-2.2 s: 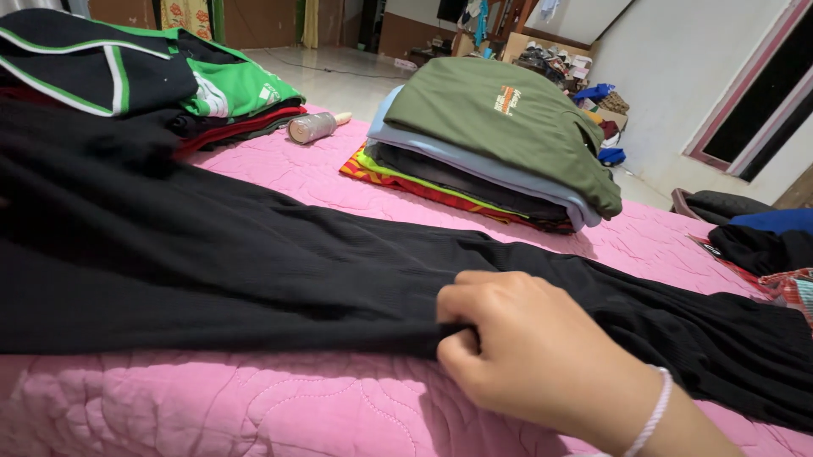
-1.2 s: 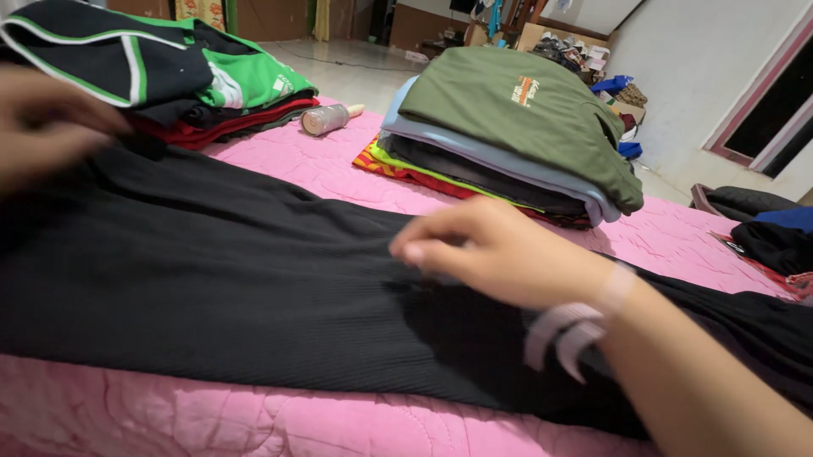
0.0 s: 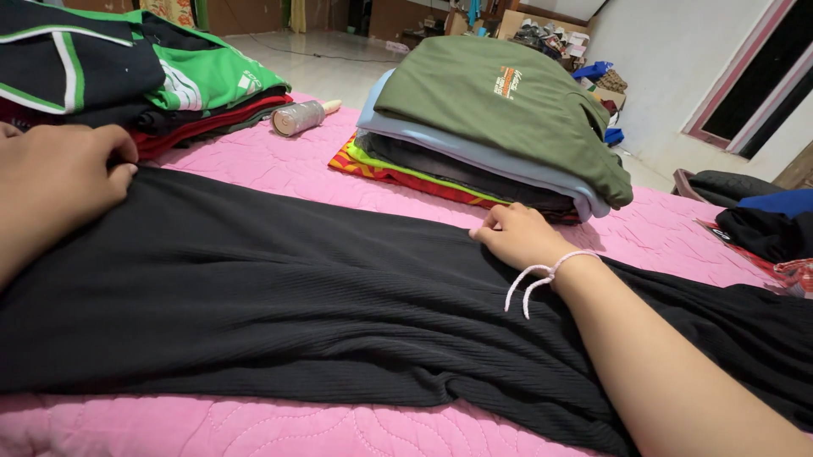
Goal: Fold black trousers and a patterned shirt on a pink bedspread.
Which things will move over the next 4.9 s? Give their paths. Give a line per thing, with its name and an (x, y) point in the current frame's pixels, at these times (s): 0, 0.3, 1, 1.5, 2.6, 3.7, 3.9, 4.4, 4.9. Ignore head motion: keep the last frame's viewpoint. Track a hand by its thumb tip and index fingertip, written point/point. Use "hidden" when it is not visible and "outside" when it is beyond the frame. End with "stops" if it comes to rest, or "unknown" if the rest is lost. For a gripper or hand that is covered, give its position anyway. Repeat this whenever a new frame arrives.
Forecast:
black ribbed trousers: (362, 298) (359, 296) (355, 249) (354, 287) (395, 296) (282, 259) (278, 243) (327, 261) (313, 279)
left hand: (132, 169)/(122, 161) (236, 220)/(238, 193) (436, 377)/(456, 338) (500, 401)/(523, 389) (391, 420)/(412, 393) (175, 388)/(172, 343) (3, 345)/(6, 316) outside outside
right hand: (476, 233)/(488, 230) (431, 238)/(448, 223) (565, 374)/(546, 341) (677, 440)/(660, 400) outside/(634, 455) (284, 381)/(260, 349) (220, 381)/(186, 356) (93, 396)/(18, 361) outside

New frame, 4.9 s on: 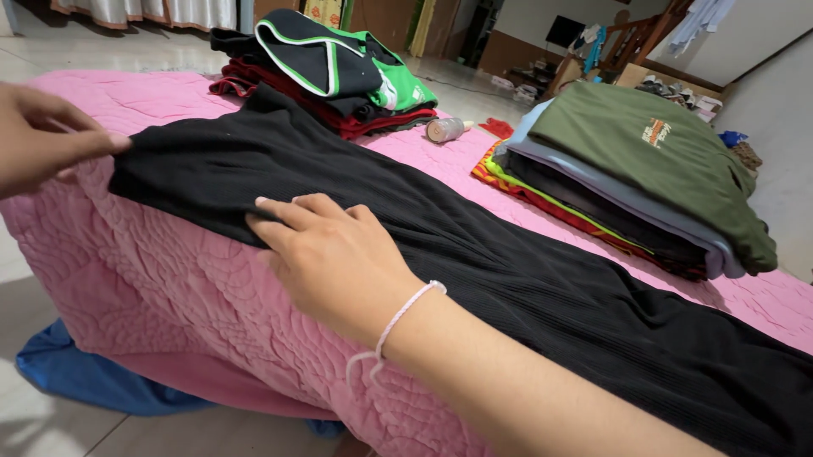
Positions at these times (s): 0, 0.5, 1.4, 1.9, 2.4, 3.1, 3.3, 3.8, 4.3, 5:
black ribbed trousers: (451, 254) (450, 253) (475, 246) (478, 274) (458, 290) (482, 282) (478, 285) (482, 298) (490, 304) (496, 289)
left hand: (119, 145)/(93, 140) (94, 122)/(80, 121) (157, 102)/(149, 89) unknown
right hand: (278, 264)/(261, 225) (276, 276)/(241, 225) (298, 277)/(284, 187) (521, 234)/(524, 216) (451, 249)/(448, 200) (596, 277)/(591, 263) (635, 292)/(645, 288) (651, 302)/(660, 304) (673, 305)/(660, 298) (683, 304)/(680, 310)

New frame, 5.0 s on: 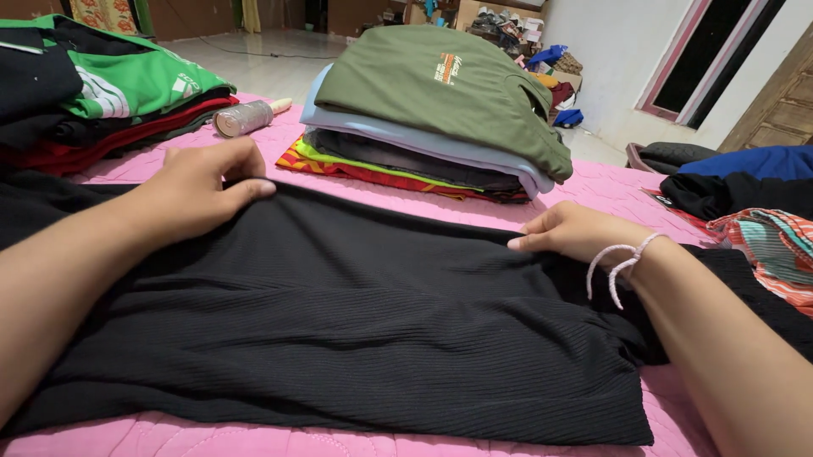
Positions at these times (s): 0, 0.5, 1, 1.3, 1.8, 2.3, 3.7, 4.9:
black ribbed trousers: (330, 298) (340, 262) (331, 277) (374, 305) (357, 249) (362, 261) (317, 280) (361, 300)
left hand: (266, 191)/(257, 179) (271, 175)/(270, 168) (273, 199)/(271, 189) (375, 264)/(383, 244) (433, 335)/(440, 317) (437, 389)/(431, 349) (593, 319)/(574, 313) (382, 186)/(378, 179)
right hand: (511, 246)/(515, 250) (504, 202)/(505, 191) (453, 285)/(467, 261) (536, 348)/(519, 320) (602, 346)/(556, 304) (617, 392)/(564, 357) (567, 234)/(561, 225) (537, 208)/(538, 202)

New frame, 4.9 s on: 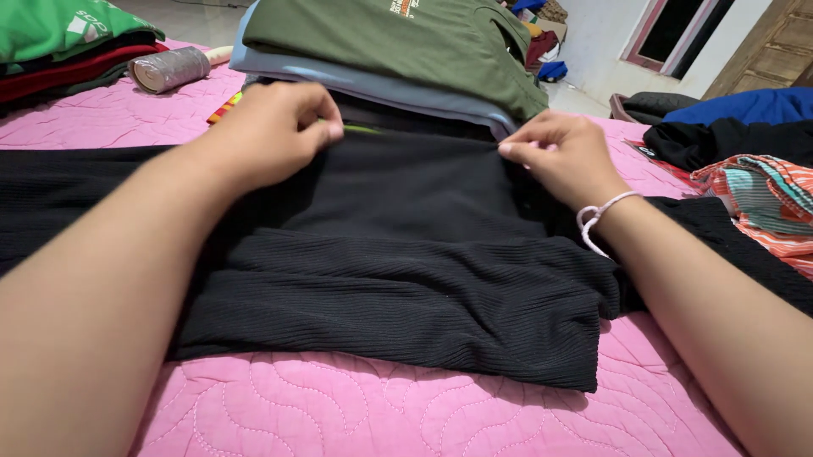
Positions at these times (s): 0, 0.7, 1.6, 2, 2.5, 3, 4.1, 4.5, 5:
black ribbed trousers: (318, 260) (314, 252) (276, 237) (276, 245) (285, 239) (324, 259) (304, 260) (246, 230) (264, 231)
left hand: (331, 128)/(327, 121) (384, 194)/(373, 140) (451, 409)/(427, 379) (603, 360)/(555, 310) (589, 373)/(601, 349) (390, 173)/(366, 179) (308, 222)/(322, 166) (137, 163)/(130, 116) (164, 134)/(163, 128)
right hand: (509, 151)/(510, 144) (461, 199)/(465, 154) (579, 386)/(528, 332) (529, 224)/(525, 203) (525, 153)/(528, 159) (514, 173)/(518, 154) (458, 210)/(467, 165) (286, 339)/(293, 292) (257, 385)/(271, 365)

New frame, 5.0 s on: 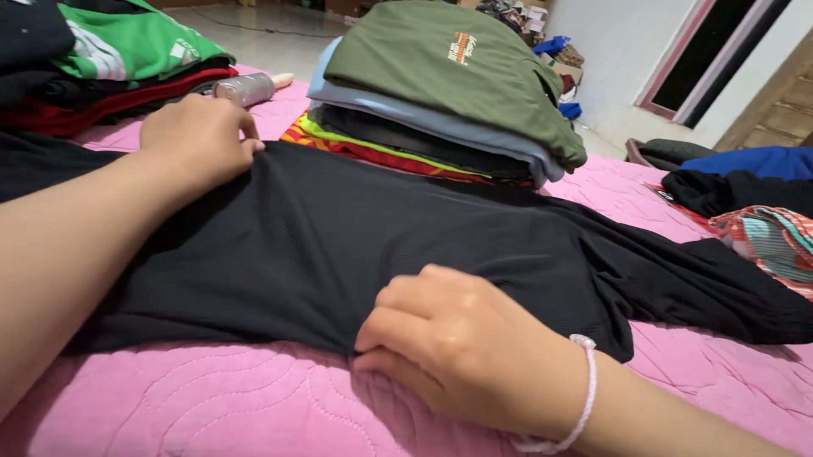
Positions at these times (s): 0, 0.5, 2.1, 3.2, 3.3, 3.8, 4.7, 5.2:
black ribbed trousers: (330, 241) (305, 207) (309, 228) (189, 236) (186, 239) (200, 232) (129, 224) (163, 231)
left hand: (253, 151)/(251, 145) (150, 178)/(152, 164) unknown
right hand: (364, 365)/(377, 349) (248, 328)/(262, 290) (153, 368)/(160, 340) outside outside outside outside outside

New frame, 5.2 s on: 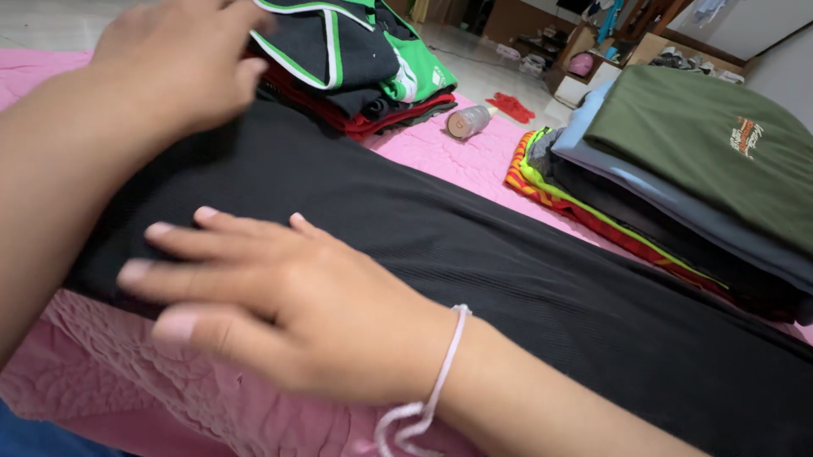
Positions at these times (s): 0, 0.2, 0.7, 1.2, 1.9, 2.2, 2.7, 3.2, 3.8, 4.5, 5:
black ribbed trousers: (464, 260) (518, 245) (554, 276) (597, 341) (811, 423) outside outside (734, 390) (745, 404) (636, 347) (638, 350)
left hand: (264, 82)/(264, 44) (336, 146)/(333, 139) (238, 138)/(171, 106) outside outside/(799, 331) outside/(704, 380) (688, 344)/(693, 320) (450, 280)/(462, 257) (568, 350)/(608, 308) outside outside
right hand: (207, 327)/(163, 279) (337, 216)/(338, 174) (386, 268)/(403, 213) outside/(720, 203) outside outside outside/(810, 372) outside outside outside outside

